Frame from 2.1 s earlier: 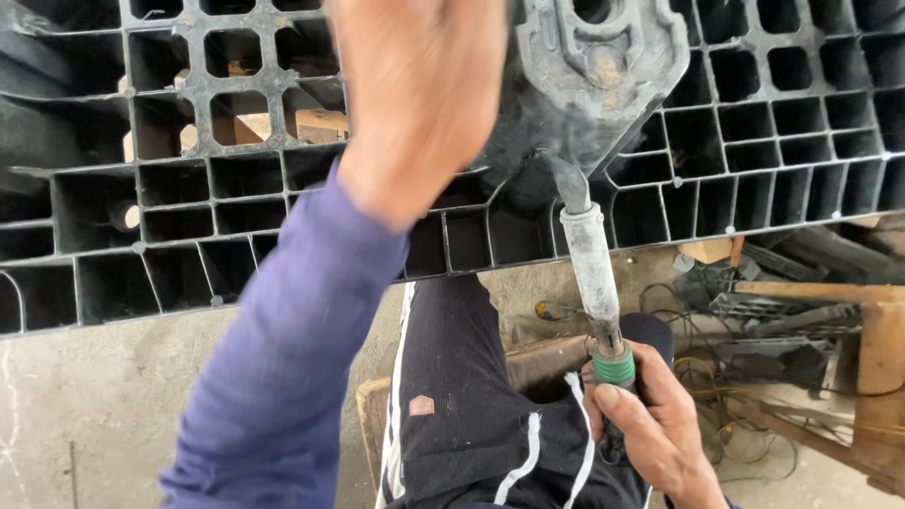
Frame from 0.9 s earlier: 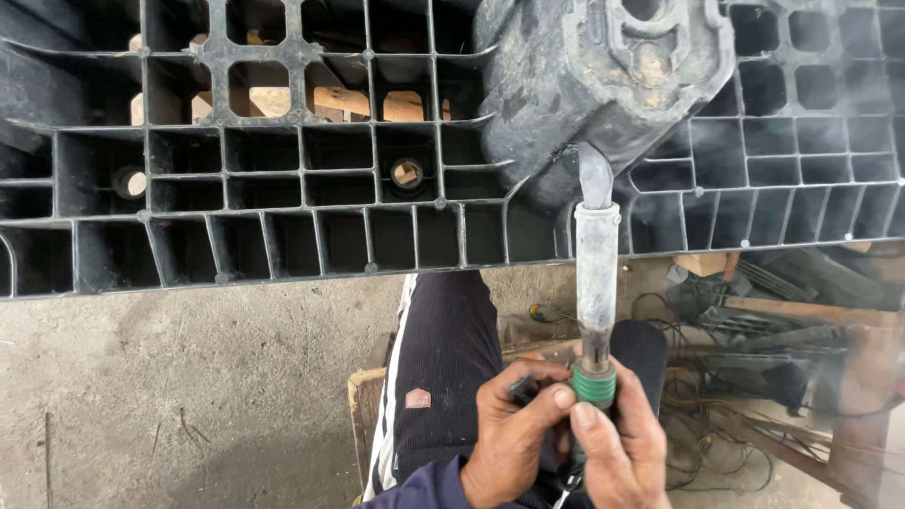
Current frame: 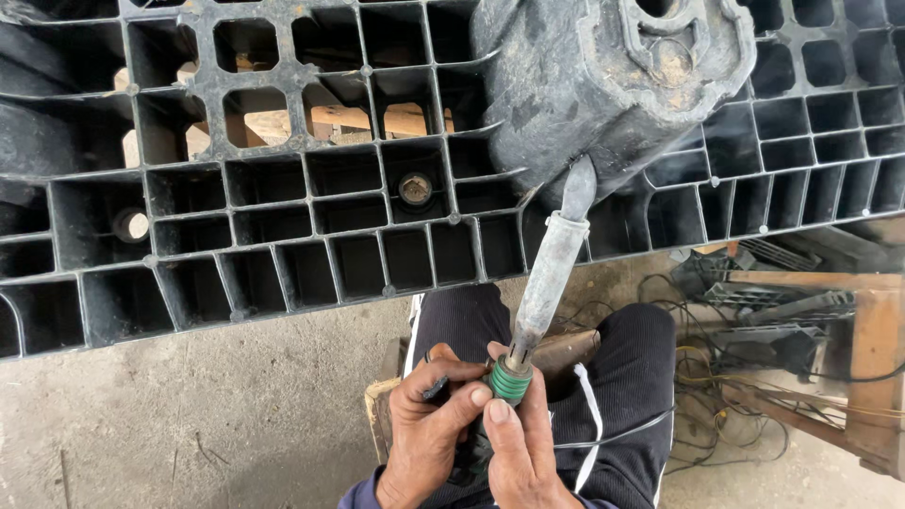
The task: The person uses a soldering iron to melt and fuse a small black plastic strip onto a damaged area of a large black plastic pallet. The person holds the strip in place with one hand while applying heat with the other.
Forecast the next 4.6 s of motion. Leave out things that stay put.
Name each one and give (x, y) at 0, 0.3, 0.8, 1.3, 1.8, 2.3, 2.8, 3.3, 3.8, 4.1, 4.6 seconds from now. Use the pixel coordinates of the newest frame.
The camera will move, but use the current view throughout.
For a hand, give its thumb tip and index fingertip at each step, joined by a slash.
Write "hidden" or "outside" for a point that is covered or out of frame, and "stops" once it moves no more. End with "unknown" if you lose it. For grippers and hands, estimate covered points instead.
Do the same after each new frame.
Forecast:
soldering iron with green collar: (530, 328) (542, 339) (536, 327) (543, 331) (584, 326) (604, 317) (625, 303) (591, 318) (556, 324) (577, 320) (625, 303)
small black plastic strip: (434, 389) (448, 403) (444, 389) (455, 381) (504, 379) (551, 372) (576, 354) (533, 379) (488, 385) (520, 372) (569, 356)
left hand: (484, 390)/(486, 375) (498, 398)/(499, 386) (492, 386)/(496, 374) (499, 381)/(504, 373) (545, 381)/(547, 371) (592, 373)/(596, 363) (616, 356)/(615, 342) (573, 380)/(571, 368) (529, 382)/(532, 373) (560, 375)/(563, 361) (612, 360)/(610, 348)
right hand: (506, 402)/(498, 359) (516, 417)/(509, 372) (509, 406)/(505, 363) (514, 403)/(518, 359) (565, 396)/(556, 355) (604, 384)/(596, 342) (631, 363)/(616, 322) (585, 390)/(571, 348) (541, 395)/(536, 357) (566, 386)/(569, 342) (622, 368)/(606, 326)

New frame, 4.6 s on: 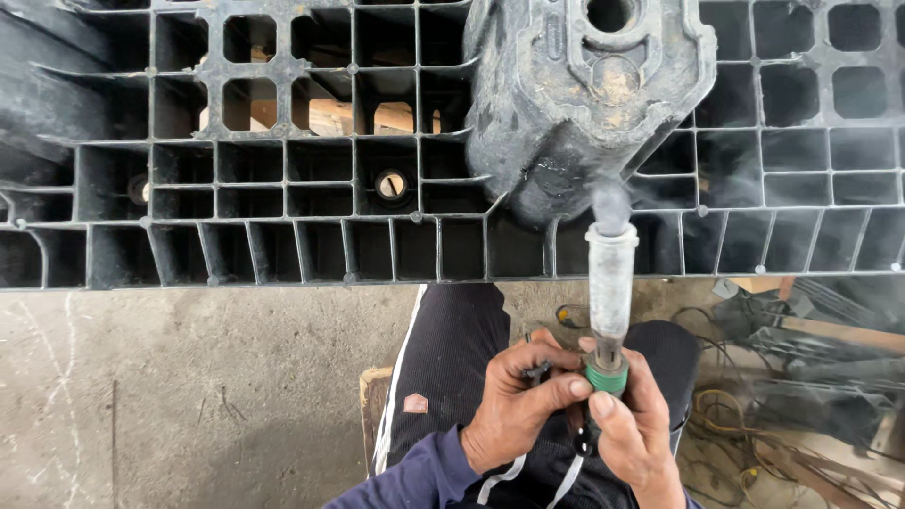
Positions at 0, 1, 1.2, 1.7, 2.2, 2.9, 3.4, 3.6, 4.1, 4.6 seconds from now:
soldering iron with green collar: (609, 328) (636, 335) (627, 365) (651, 352) (669, 343) (644, 325) (666, 327) (661, 304) (821, 326) (668, 388)
small black plastic strip: (537, 373) (565, 374) (530, 366) (374, 301) (223, 170) (466, 373) (509, 387) (561, 375) (781, 355) (573, 397)
large black plastic pallet: (534, 130) (534, 130) (534, 130) (534, 130) (513, 116) (638, 168) stops
left hand: (580, 385)/(582, 372) (599, 386)/(594, 357) (544, 373)/(553, 357) (396, 274)/(382, 247) (259, 165)/(261, 158) (492, 333)/(488, 309) (514, 333)/(509, 309) (550, 339)/(554, 301) (749, 349)/(777, 314) (572, 388)/(583, 366)
right hand: (599, 396)/(592, 350) (628, 402)/(616, 353) (626, 446)/(613, 376) (639, 432)/(630, 366) (642, 416)/(653, 359) (659, 416)/(665, 351) (676, 403)/(695, 332) (697, 384)/(703, 323) (770, 377)/(797, 326) (683, 478)/(678, 401)

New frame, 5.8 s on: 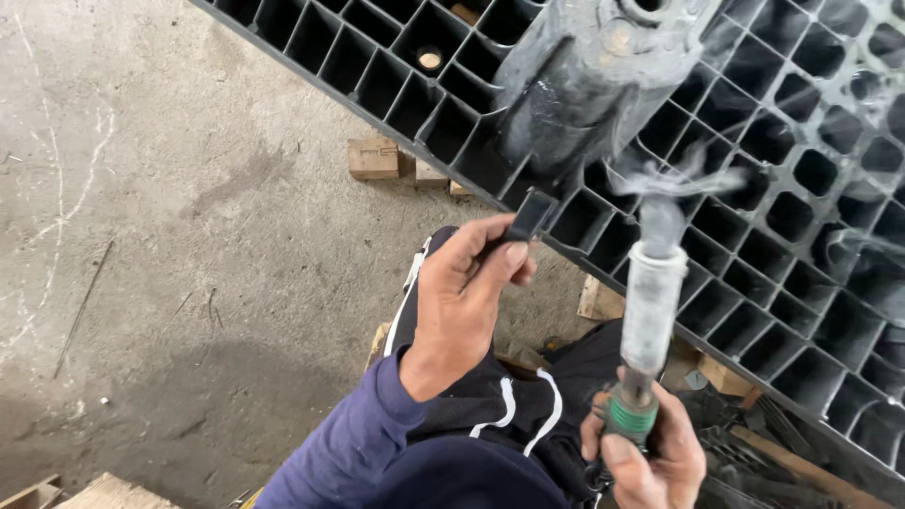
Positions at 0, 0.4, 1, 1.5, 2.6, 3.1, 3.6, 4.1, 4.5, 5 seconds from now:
soldering iron with green collar: (642, 362) (718, 314) (733, 315) (772, 292) (741, 252) (732, 241) (734, 239) (741, 251) (739, 246) (752, 243)
small black plastic strip: (529, 219) (572, 180) (600, 169) (598, 170) (599, 173) (591, 172) (597, 172) (594, 171) (598, 172) (602, 172)
left hand: (519, 244)/(526, 215) (570, 203)/(573, 196) (608, 188)/(612, 194) (608, 188)/(616, 186) (610, 190)/(621, 181) (602, 194)/(616, 183) (609, 192)/(622, 185) (604, 192)/(614, 182) (608, 193)/(619, 179) (614, 192)/(622, 180)
right hand: (616, 435)/(632, 371) (705, 393)/(717, 339) (738, 394)/(748, 331) (799, 369)/(848, 312) (777, 308)/(853, 240) (768, 289)/(831, 225) (772, 289)/(827, 229) (771, 296)/(824, 249) (769, 292)/(820, 246) (780, 287)/(843, 233)

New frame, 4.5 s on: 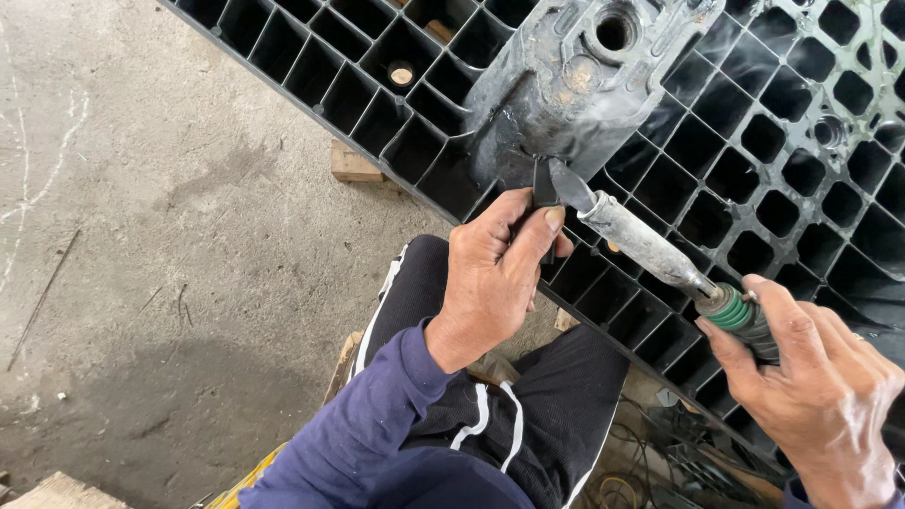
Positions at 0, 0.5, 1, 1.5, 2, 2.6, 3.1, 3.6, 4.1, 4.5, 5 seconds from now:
soldering iron with green collar: (684, 274) (693, 272) (712, 291) (697, 292) (676, 296) (672, 302) (677, 327) (662, 328) (654, 327) (687, 341) (665, 308)
small black plastic strip: (544, 192) (547, 192) (546, 192) (549, 191) (538, 189) (536, 192) (536, 189) (536, 192) (535, 190) (531, 183) (523, 188)
left hand: (552, 213)/(566, 200) (556, 214)/(567, 202) (556, 209)/(565, 199) (558, 211)/(567, 202) (546, 208)/(559, 205) (547, 210)/(557, 206) (544, 208)/(554, 201) (546, 211)/(553, 205) (547, 208)/(554, 200) (536, 202)/(543, 201) (531, 206)/(539, 201)
right hand: (710, 322)/(758, 279) (718, 318)/(775, 269) (729, 332)/(785, 292) (716, 342)/(774, 299) (696, 354)/(759, 303) (690, 360)/(751, 309) (684, 384)/(742, 348) (668, 389)/(727, 346) (660, 399)/(725, 352) (668, 448)/(706, 385) (700, 413)/(700, 350)

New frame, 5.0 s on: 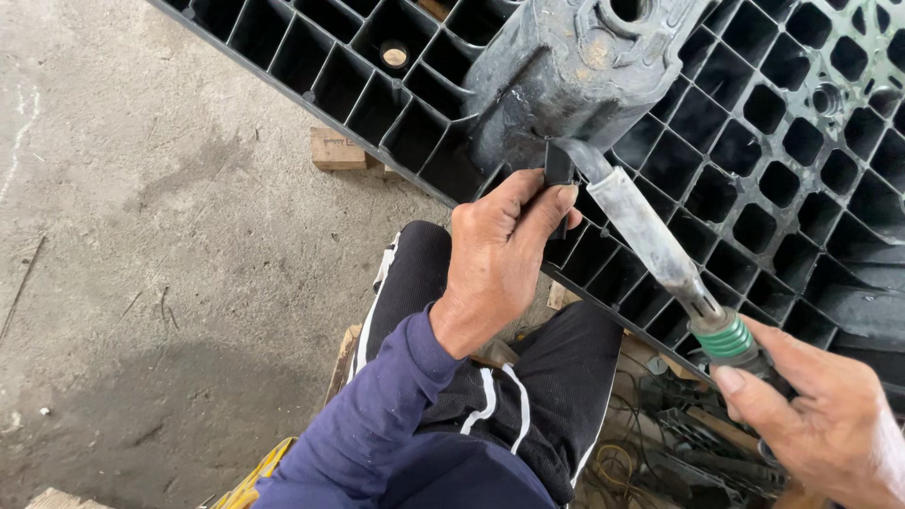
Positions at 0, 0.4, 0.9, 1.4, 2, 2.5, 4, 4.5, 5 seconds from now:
soldering iron with green collar: (684, 283) (706, 285) (716, 296) (720, 301) (705, 314) (708, 328) (682, 288) (683, 281) (728, 294)
right hand: (726, 382)/(721, 322) (758, 390)/(779, 312) (784, 401)/(802, 327) (806, 422)/(810, 341) (783, 432)/(779, 358) (784, 436)/(762, 374) (712, 382)/(749, 307) (713, 378)/(760, 302) (717, 372)/(767, 334)

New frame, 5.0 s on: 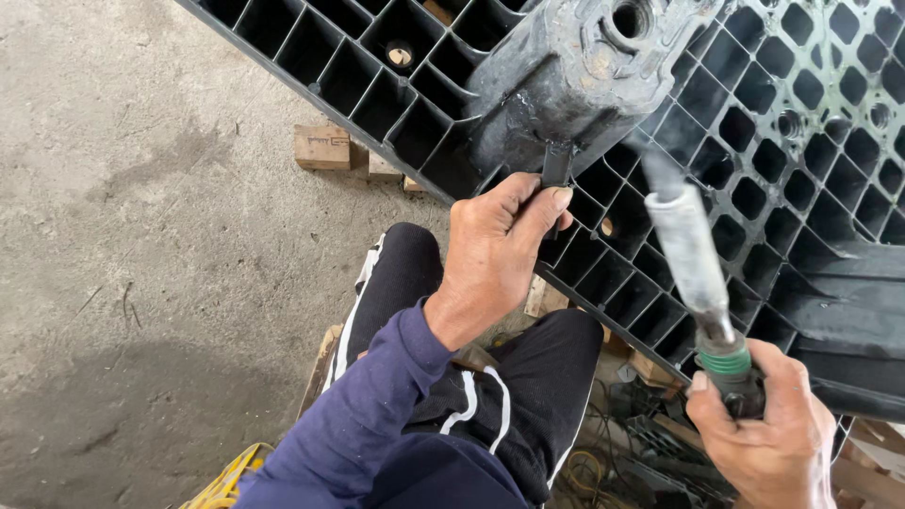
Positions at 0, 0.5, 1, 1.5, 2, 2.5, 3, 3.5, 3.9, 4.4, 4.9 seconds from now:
soldering iron with green collar: (708, 304) (666, 297) (669, 290) (669, 284) (671, 284) (666, 282) (666, 281) (667, 294) (669, 298) (663, 296) (671, 305)
small black plastic strip: (556, 174) (555, 179) (556, 179) (551, 175) (551, 173) (551, 174) (553, 174) (560, 175) (563, 176) (567, 179) (574, 183)
left hand: (566, 194)/(566, 206) (567, 199)/(565, 212) (566, 202)/(569, 203) (562, 197)/(565, 194) (564, 194)/(565, 189) (562, 193)/(565, 190) (565, 194)/(567, 188) (568, 194)/(572, 191) (574, 196)/(576, 195) (581, 194)/(581, 185) (586, 201)/(586, 191)
right hand: (697, 376)/(743, 342) (698, 366)/(724, 313) (696, 358)/(719, 302) (694, 354)/(721, 291) (696, 358)/(726, 294) (691, 357)/(724, 295) (689, 355)/(724, 293) (688, 359)/(717, 306) (687, 359)/(718, 309) (692, 373)/(729, 310) (692, 373)/(726, 321)

